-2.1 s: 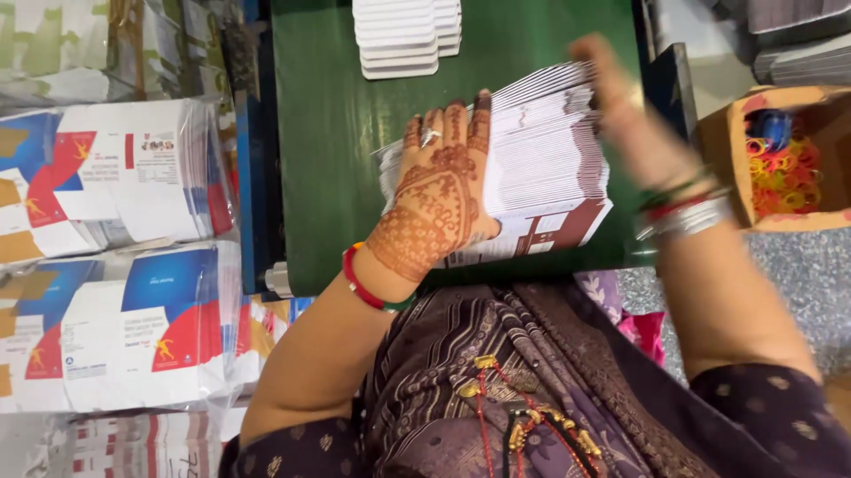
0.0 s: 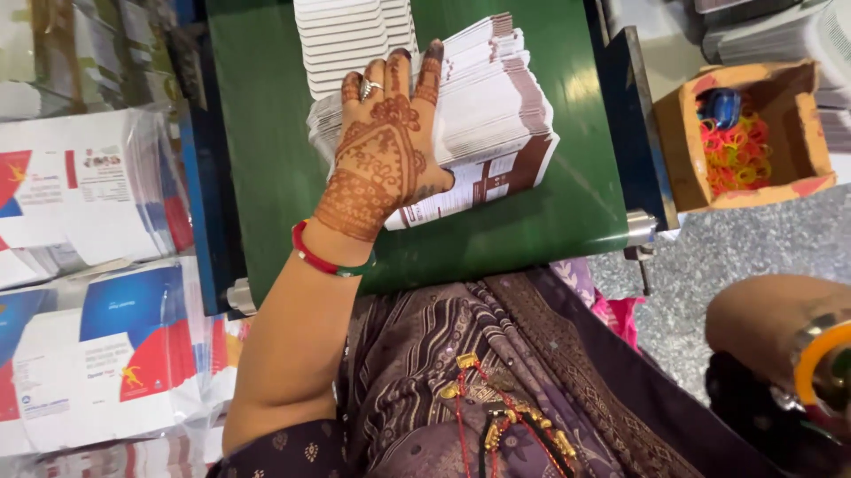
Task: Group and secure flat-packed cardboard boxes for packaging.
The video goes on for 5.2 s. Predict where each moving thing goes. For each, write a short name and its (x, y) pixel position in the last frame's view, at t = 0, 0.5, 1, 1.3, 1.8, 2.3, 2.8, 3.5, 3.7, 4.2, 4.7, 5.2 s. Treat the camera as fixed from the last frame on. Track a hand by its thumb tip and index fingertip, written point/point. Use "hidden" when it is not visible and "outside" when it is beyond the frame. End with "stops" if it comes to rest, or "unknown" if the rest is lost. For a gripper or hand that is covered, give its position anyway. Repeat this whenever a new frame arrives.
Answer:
stack of white and maroon flat cartons: (436, 126) (397, 120) (418, 153) (418, 165) (408, 166) (412, 173) (433, 184) (467, 184) (465, 179) (462, 182) (468, 182) (456, 193)
left hand: (448, 184)/(429, 42) (410, 172)/(399, 24) (483, 181)/(426, 52) (432, 167)/(430, 107) (316, 180)/(301, 108) (354, 207)/(345, 162) (355, 254)/(324, 199) (474, 231)/(459, 115) (479, 229)/(457, 120) (465, 237)/(449, 135) (478, 234)/(453, 121) (414, 296)/(390, 232)

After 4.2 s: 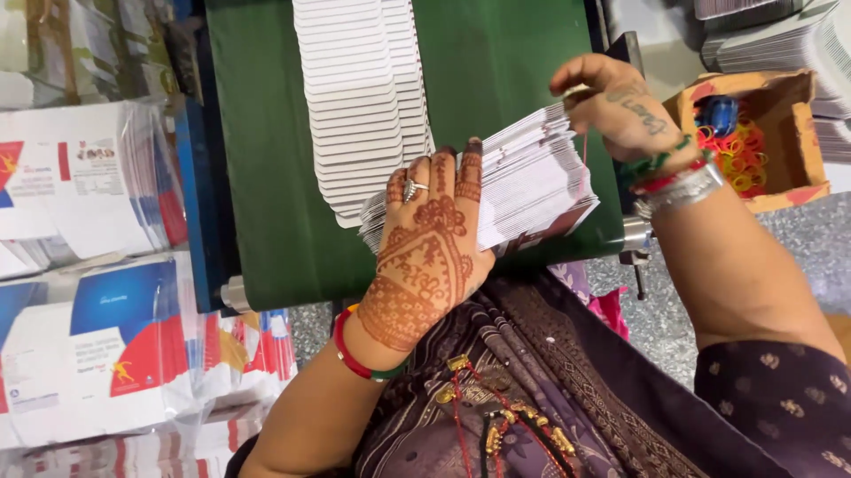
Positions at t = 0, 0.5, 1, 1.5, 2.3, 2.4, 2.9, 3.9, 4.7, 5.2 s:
stack of white and maroon flat cartons: (481, 189) (485, 187) (472, 198) (583, 214) outside outside hidden hidden hidden hidden
row of overlapping white flat cartons: (362, 100) (362, 100) (362, 100) (362, 100) (362, 100) (362, 100) (378, 152) (403, 119) (404, 122) (400, 115)
left hand: (483, 244)/(469, 141) (495, 241)/(473, 128) (427, 301)/(404, 236) (505, 251)/(487, 182) (372, 277)/(331, 247) (344, 314)/(306, 292) (345, 285)/(336, 261) (383, 146)/(348, 119) (386, 160)/(350, 133) (363, 161)/(350, 134)
right hand: (577, 119)/(559, 85) (600, 193)/(590, 138) (564, 244)/(558, 104) (639, 276)/(681, 161) outside outside (627, 172)/(603, 163) (449, 134)/(462, 93) (451, 148)/(462, 108) (460, 146)/(460, 112)

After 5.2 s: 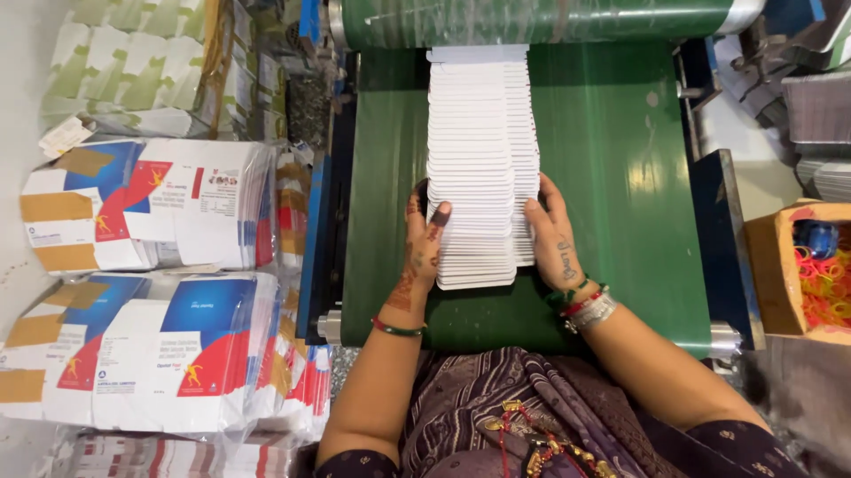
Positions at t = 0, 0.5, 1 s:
row of overlapping white flat cartons: (481, 170) (491, 155) (442, 157)
left hand: (444, 203)/(433, 180) (417, 99)/(436, 90) (398, 76)/(399, 75)
right hand: (531, 203)/(532, 174) (558, 72)/(504, 86) (471, 50)/(455, 75)

